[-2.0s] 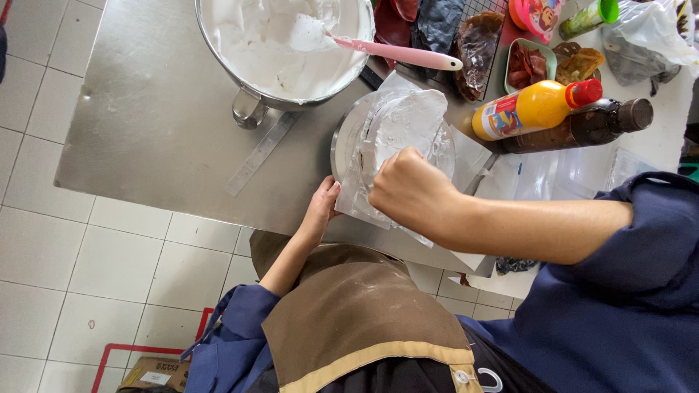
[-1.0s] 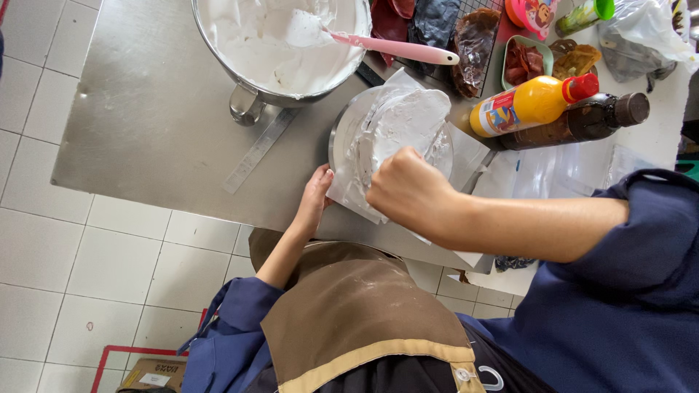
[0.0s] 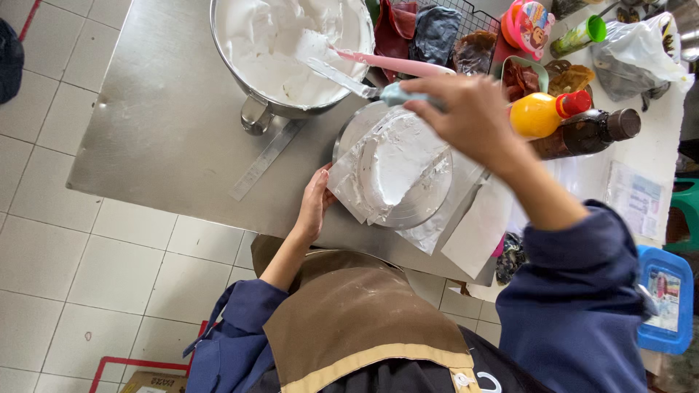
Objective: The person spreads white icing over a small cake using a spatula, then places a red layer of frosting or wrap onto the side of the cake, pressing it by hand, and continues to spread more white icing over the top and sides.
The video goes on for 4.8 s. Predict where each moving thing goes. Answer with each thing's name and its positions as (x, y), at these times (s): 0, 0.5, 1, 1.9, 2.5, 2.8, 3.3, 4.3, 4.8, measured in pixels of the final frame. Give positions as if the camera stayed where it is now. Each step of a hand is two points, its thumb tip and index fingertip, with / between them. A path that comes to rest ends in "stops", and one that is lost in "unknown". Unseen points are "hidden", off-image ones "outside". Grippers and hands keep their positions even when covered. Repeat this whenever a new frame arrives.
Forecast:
offset spatula with light blue handle: (366, 88) (406, 153) hidden hidden (367, 86) (406, 114) (393, 130) (372, 159) (368, 153)
half-round white iced cake on plastic sheet: (400, 158) (401, 163) (381, 162) (404, 154) (402, 158) (403, 160) (402, 147) (389, 172) (390, 171)
left hand: (324, 172)/(334, 164) (321, 173)/(332, 164) (326, 174)/(347, 170) (323, 171)/(346, 169) (324, 172)/(346, 170) (321, 170)/(345, 168) (321, 170)/(345, 167) (327, 178)/(350, 182) (321, 178)/(343, 178)
right hand: (403, 108)/(403, 91) (439, 159)/(442, 146) (400, 168)/(401, 170) (414, 218)/(420, 217) (395, 101)/(396, 86) (435, 127)/(438, 113) (404, 194)/(409, 194) (408, 150)/(411, 149) (406, 145)/(407, 145)

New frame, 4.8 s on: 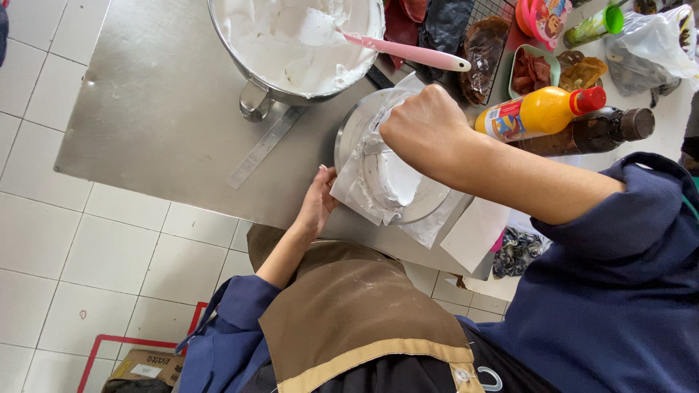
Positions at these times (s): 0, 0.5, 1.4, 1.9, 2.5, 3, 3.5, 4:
offset spatula with light blue handle: (375, 147) (372, 143) hidden hidden hidden hidden hidden (375, 84)
left hand: (321, 168)/(344, 168) (327, 169)/(353, 184) (326, 174)/(356, 182) (316, 164)/(340, 176) (337, 196)/(361, 198) (314, 174)/(348, 175) (335, 196)/(359, 195) (342, 199)/(365, 204)
right hand: (416, 140)/(416, 141) (412, 140)/(414, 140) (410, 133)/(412, 135) (406, 131)/(408, 132) (397, 122)/(400, 125) (386, 130)/(389, 133) (377, 103)/(379, 105) (425, 101)/(425, 79)

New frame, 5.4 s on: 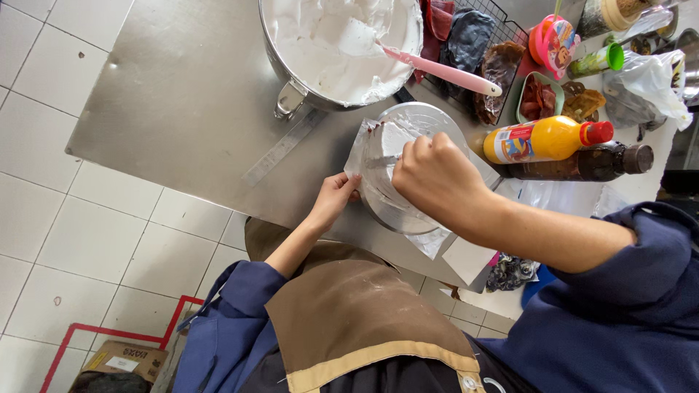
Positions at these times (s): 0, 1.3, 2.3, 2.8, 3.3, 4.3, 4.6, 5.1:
offset spatula with light blue handle: (381, 162) hidden (478, 158) (488, 149) (489, 161) (471, 180) (454, 194) (453, 193)
half-round white iced cake on plastic sheet: (393, 158) (401, 171) (415, 173) (409, 164) (408, 165) (414, 172) stops
round metal cake turntable: (415, 168) (410, 171) (412, 175) (404, 176) (399, 175) (404, 180) stops
left hand: (359, 174)/(366, 184) (357, 175)/(363, 185) (351, 157)/(360, 162) (349, 183)/(362, 188) (318, 167)/(348, 171) (324, 149)/(348, 150) (326, 154)/(353, 159) (326, 147)/(352, 151)
right hand: (420, 172)/(429, 172) (417, 122)/(420, 129) (511, 173)/(507, 157) (503, 172)/(506, 161) (499, 186)/(505, 177) (485, 196)/(490, 187) (473, 220)/(474, 206) (470, 216)/(470, 203)

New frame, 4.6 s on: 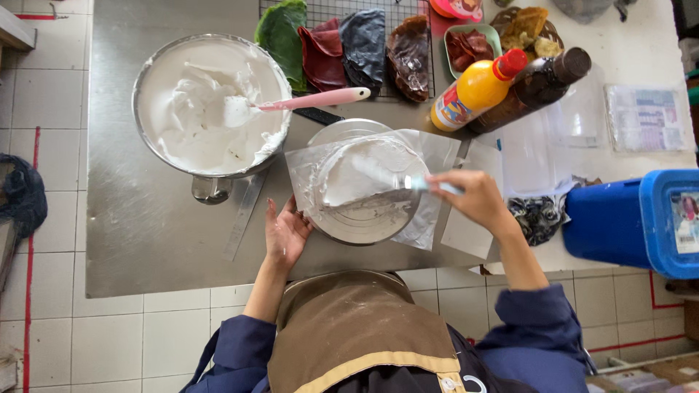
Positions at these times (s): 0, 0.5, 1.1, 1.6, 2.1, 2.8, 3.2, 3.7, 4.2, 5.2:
offset spatula with light blue handle: (400, 180) (397, 180) (392, 184) (368, 193) (369, 178) hidden hidden hidden hidden hidden
half-round white iced cake on plastic sheet: (367, 172) (366, 171) (365, 174) (360, 172) (364, 171) (357, 172) (356, 167) (357, 166) (364, 161) (371, 152)
round metal cake turntable: (362, 183) (360, 183) (363, 186) (363, 185) (365, 182) (371, 175) (369, 172) (371, 173) stops
left hand: (268, 199)/(306, 187) (265, 193)/(302, 182) (272, 188)/(302, 175) (272, 185)/(302, 175) (281, 202)/(311, 190) (298, 203)/(324, 192) (323, 207)/(325, 191) (327, 209)/(323, 189) stops
right hand: (430, 197)/(425, 182) (425, 194)/(420, 181) (423, 195)/(419, 182) (397, 190)/(392, 181) (402, 176)/(398, 161) (372, 188)/(377, 188) (362, 194)/(366, 194) (359, 197)/(363, 195) (354, 199)/(362, 196) (342, 201)/(347, 197)

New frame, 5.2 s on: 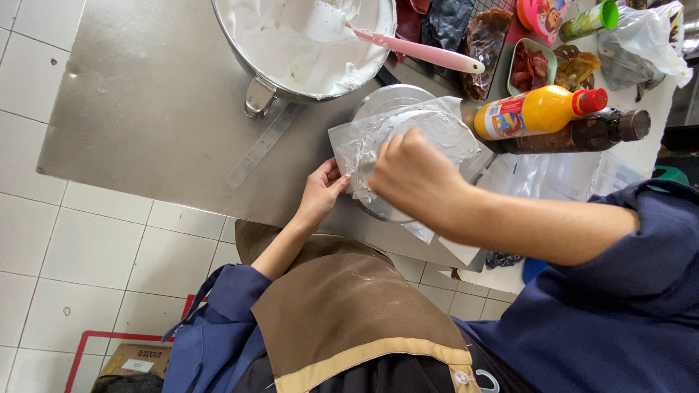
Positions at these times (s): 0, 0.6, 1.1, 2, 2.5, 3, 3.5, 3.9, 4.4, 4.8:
offset spatula with light blue handle: hidden hidden hidden hidden (390, 104) (416, 88) (404, 70) (417, 153) (390, 169) (386, 158)
half-round white iced cake on plastic sheet: (411, 135) (383, 146) (391, 139) (407, 146) (406, 152) (409, 150) (411, 150) (402, 155) (397, 152) (392, 151)
left hand: (348, 175)/(347, 157) (350, 182)/(350, 168) (351, 184)/(350, 168) (349, 182)/(348, 167) (349, 186)/(349, 169) (342, 174)/(347, 164) (346, 179)/(351, 165) (348, 180)/(353, 172) (351, 184)/(355, 178) (351, 186)/(355, 182)
right hand: (405, 176)/(413, 173) (415, 157)/(420, 159) (409, 170)/(415, 172) (414, 211)/(423, 213) (428, 115)/(429, 91) (471, 101)/(471, 81) (455, 54)/(455, 75) (455, 150)/(451, 136) (432, 170)/(438, 171) (425, 174)/(433, 172)

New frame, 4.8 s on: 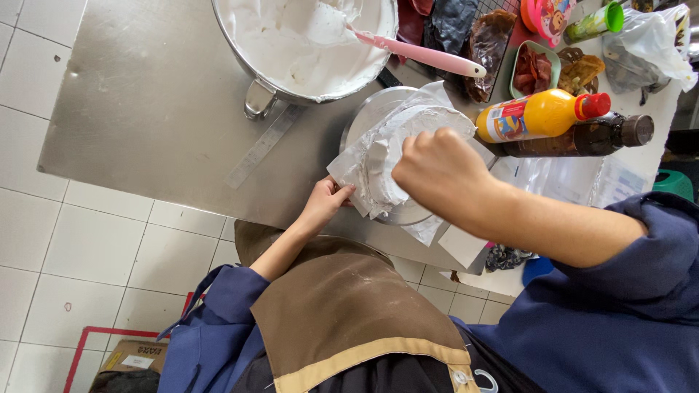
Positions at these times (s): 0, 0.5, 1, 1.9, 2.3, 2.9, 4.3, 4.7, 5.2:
offset spatula with light blue handle: (388, 157) (383, 144) (385, 138) (386, 136) (387, 135) (386, 173) (389, 97) (411, 192) (391, 190)
half-round white iced cake on plastic sheet: (393, 151) (390, 159) (396, 163) (400, 164) (400, 163) (412, 137) (406, 155) (413, 145) (414, 144)
left hand: (352, 185)/(356, 181) (355, 188)/(360, 187) (361, 204)/(365, 202) (344, 174)/(354, 175) (345, 175)/(354, 173) (343, 166)/(354, 163) (336, 154)/(346, 144) stops
right hand: (427, 174)/(434, 172) (427, 157)/(432, 156) (431, 146)/(436, 145) (434, 146)/(439, 147) (435, 146)/(439, 145) (427, 191)/(433, 186) (425, 114)/(427, 97) (454, 201)/(443, 188) (429, 213)/(439, 210)

